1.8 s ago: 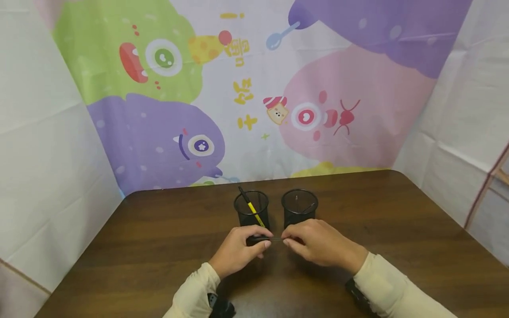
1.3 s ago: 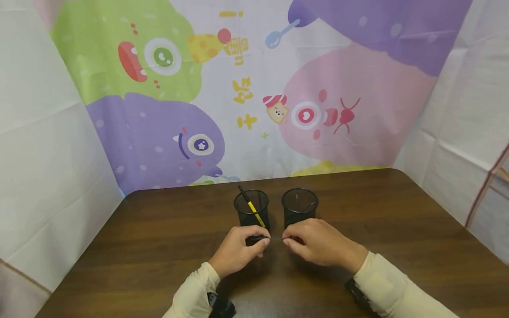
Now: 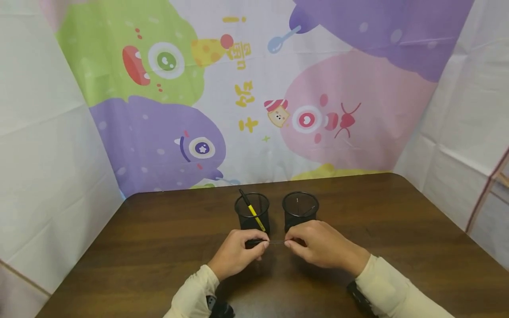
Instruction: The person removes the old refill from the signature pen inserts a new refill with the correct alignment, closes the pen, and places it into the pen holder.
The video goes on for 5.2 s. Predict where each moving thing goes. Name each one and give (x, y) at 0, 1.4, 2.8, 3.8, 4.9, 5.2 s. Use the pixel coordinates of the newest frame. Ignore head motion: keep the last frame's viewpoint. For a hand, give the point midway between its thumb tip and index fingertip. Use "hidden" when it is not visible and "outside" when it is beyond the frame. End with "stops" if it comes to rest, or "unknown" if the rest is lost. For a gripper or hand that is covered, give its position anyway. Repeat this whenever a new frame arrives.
black pen front section: (255, 242) (249, 239) stops
thin clear pen refill: (278, 242) (276, 239) (280, 238) (284, 243) (286, 252) (285, 254)
left hand: (267, 238) (261, 236) stops
right hand: (282, 241) (286, 238) (289, 238) (288, 243) (287, 248) (289, 251)

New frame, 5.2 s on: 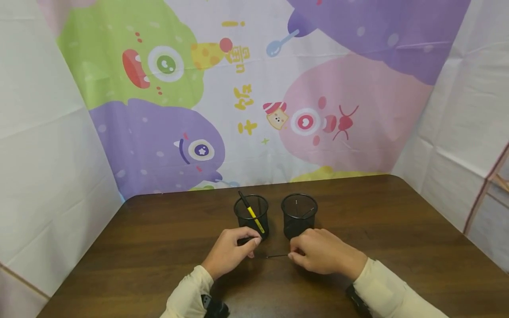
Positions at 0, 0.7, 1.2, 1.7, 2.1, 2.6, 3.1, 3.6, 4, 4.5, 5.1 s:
thin clear pen refill: (285, 255) (285, 259) (287, 274) stops
right hand: (288, 253) (289, 259) (288, 260) (289, 251) (291, 245) (293, 241) (294, 237) (293, 230) (291, 218) (289, 206) (288, 207)

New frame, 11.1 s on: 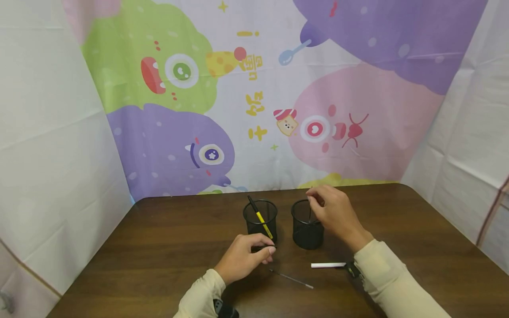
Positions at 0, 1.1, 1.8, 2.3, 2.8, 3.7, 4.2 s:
thin dark-ink pen refill: (309, 213) (312, 202) (312, 202) (300, 207) (292, 217) (286, 233) (281, 240)
right hand: (304, 195) (306, 186) (304, 193) (297, 206) (290, 216) (285, 234) (282, 240)

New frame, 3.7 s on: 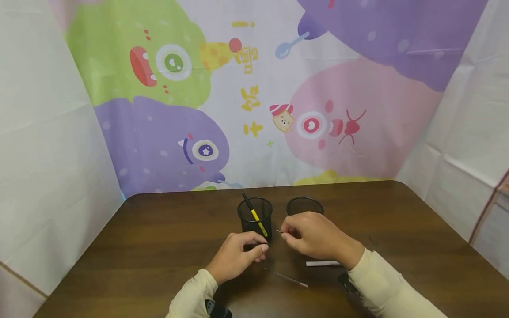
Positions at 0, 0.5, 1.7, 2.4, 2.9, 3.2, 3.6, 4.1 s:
thin dark-ink pen refill: (282, 232) (276, 239) (273, 244) stops
right hand: (280, 233) (277, 239) (270, 244) (272, 241) (272, 241) (270, 241) (272, 241) (269, 242)

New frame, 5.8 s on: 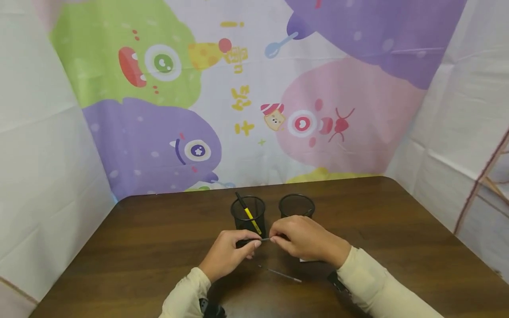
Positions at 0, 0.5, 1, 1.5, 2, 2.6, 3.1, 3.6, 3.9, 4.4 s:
right hand: (268, 236) (266, 238) (266, 238) (265, 238) (264, 241) (268, 240) (271, 238) (268, 239) (270, 241) (285, 248)

